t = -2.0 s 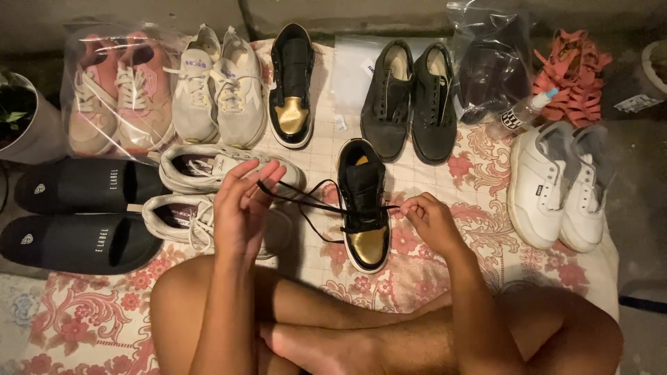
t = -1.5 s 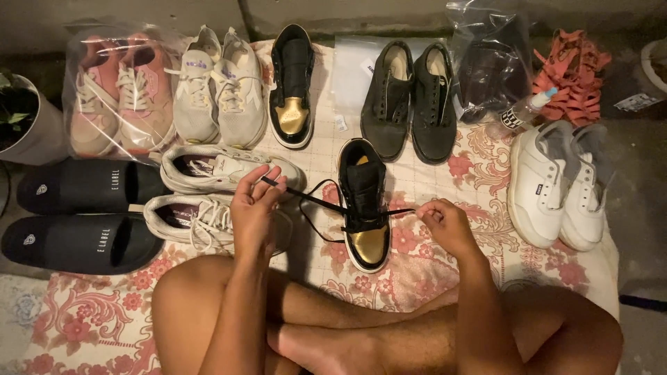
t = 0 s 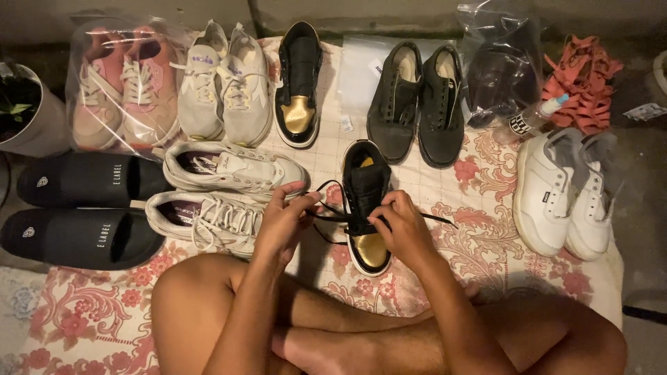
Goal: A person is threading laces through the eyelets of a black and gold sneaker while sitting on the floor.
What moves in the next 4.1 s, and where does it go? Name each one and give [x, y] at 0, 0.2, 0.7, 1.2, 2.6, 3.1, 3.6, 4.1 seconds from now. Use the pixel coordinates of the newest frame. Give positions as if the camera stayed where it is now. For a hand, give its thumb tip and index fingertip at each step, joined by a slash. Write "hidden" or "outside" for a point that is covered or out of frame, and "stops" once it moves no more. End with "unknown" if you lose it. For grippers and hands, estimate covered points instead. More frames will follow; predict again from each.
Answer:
black shoelace: [352, 218] [353, 217] [358, 218] [360, 216] [372, 217] [387, 218] [389, 220] [392, 221]
left hand: [317, 197]/[300, 185] [319, 198]/[303, 186] [349, 226]/[349, 216] [354, 218]/[348, 220] [336, 197]/[337, 193] [355, 211]/[354, 201] [362, 226]/[355, 208] [355, 223]/[367, 201]
right hand: [373, 216]/[377, 218] [378, 215]/[382, 217] [369, 216]/[370, 216] [364, 212]/[370, 217] [419, 214]/[422, 215] [455, 218]/[453, 222] [467, 222]/[464, 224] [474, 227]/[480, 232]

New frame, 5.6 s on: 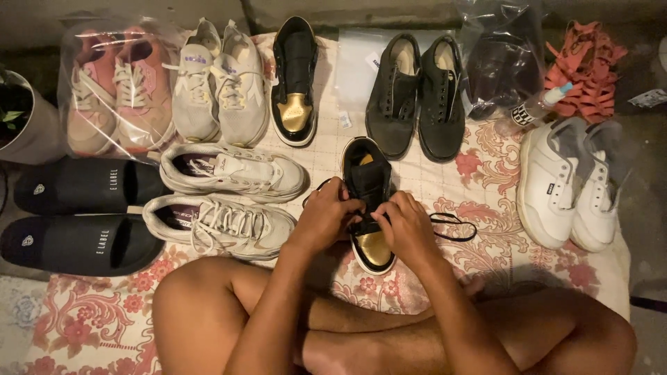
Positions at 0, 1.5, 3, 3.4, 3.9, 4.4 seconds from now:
left hand: [357, 222]/[360, 211] [358, 221]/[359, 212] [360, 217]/[361, 212] [367, 218]/[364, 210] [364, 217]/[361, 213] [367, 226]/[352, 224]
right hand: [376, 214]/[382, 216] [370, 216]/[376, 219] [377, 217]/[380, 216] [389, 217]/[393, 216] [388, 216]/[396, 215] [405, 206]/[418, 217]

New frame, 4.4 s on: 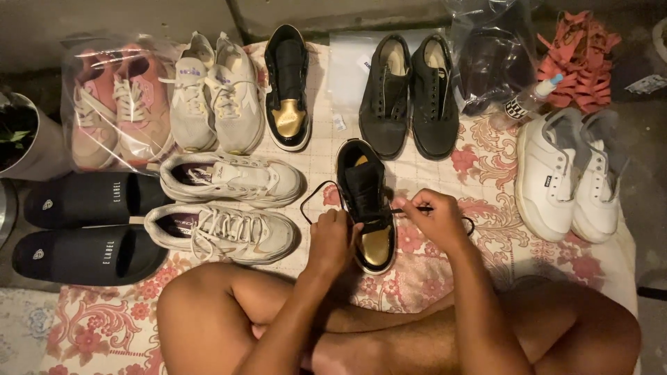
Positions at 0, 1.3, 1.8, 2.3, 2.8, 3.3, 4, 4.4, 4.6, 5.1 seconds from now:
black shoelace: [373, 217] [390, 222] [397, 217] [378, 217] [347, 214] [365, 222] [375, 219] stops
left hand: [363, 227]/[348, 226] [458, 350]/[446, 341] [374, 218]/[370, 210] [334, 178]/[338, 177] [238, 194]/[197, 183] [354, 225]/[362, 215] [364, 223]/[365, 212] [363, 225]/[361, 215] [363, 224]/[363, 219] [373, 219]/[368, 211]
right hand: [399, 206]/[413, 216] [385, 254]/[385, 246] [384, 253]/[382, 254] [382, 251]/[380, 256] [387, 234]/[382, 233] [381, 245]/[379, 246] [392, 222]/[392, 223] [391, 215]/[391, 213] stops

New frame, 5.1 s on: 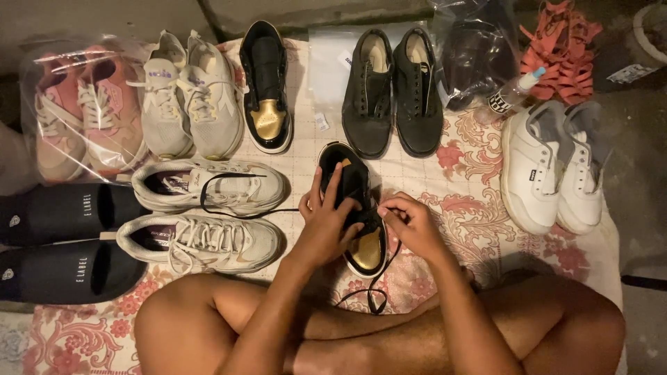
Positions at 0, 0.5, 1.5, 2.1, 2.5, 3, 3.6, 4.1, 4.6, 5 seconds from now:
black shoelace: [361, 223] [366, 223] [354, 230] [355, 233] [353, 238] [327, 239] [322, 219] [343, 225] [342, 225] [329, 220]
left hand: [360, 222]/[355, 214] [366, 230]/[358, 226] [341, 238]/[339, 237] [365, 253]/[361, 240] [342, 252]/[339, 253] [278, 279]/[275, 258] [367, 257]/[362, 258] [348, 259]/[342, 271] [347, 252]/[347, 260] [366, 254]/[368, 251]
right hand: [381, 213]/[376, 211] [380, 217]/[376, 217] [374, 227]/[370, 228] [369, 248]/[367, 253] [375, 242]/[370, 247] [399, 230]/[396, 233] [380, 248]/[378, 250] [390, 225]/[388, 230] [390, 216]/[389, 223] [373, 236]/[372, 238]

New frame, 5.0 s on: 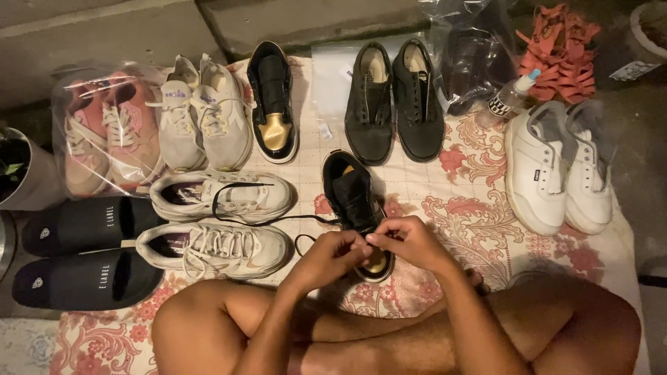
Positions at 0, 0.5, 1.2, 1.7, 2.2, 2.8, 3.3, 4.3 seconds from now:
left hand: [365, 257]/[367, 255] [356, 252]/[357, 258] [363, 229]/[367, 225] [368, 229]/[370, 220] [367, 229]/[369, 221] [367, 227]/[368, 219] [366, 229]/[369, 225] [360, 233]/[356, 231]
right hand: [373, 240]/[373, 242] [370, 248]/[362, 240] [384, 225]/[385, 216] [382, 218]/[383, 210] [383, 219]/[385, 211] [381, 221]/[383, 211] [380, 220]/[384, 213] [369, 226]/[373, 218]

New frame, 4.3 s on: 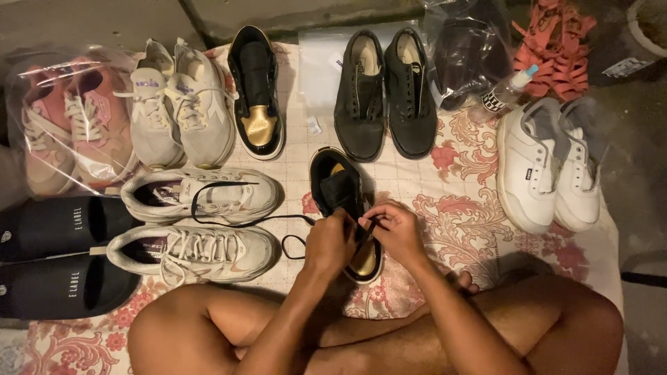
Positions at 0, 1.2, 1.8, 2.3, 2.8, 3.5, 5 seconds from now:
black shoelace: [313, 224] [308, 223] [321, 225] [351, 222] stops
left hand: [352, 232]/[347, 229] [221, 246]/[224, 243] [231, 253]/[227, 250] [338, 238]/[342, 221] [347, 228]/[338, 221] [343, 230]/[337, 223] [339, 222]/[333, 220]
right hand: [361, 223]/[365, 215] [367, 231]/[371, 224] [405, 226]/[416, 237] [402, 221]/[406, 225] [408, 224]/[411, 225] stops

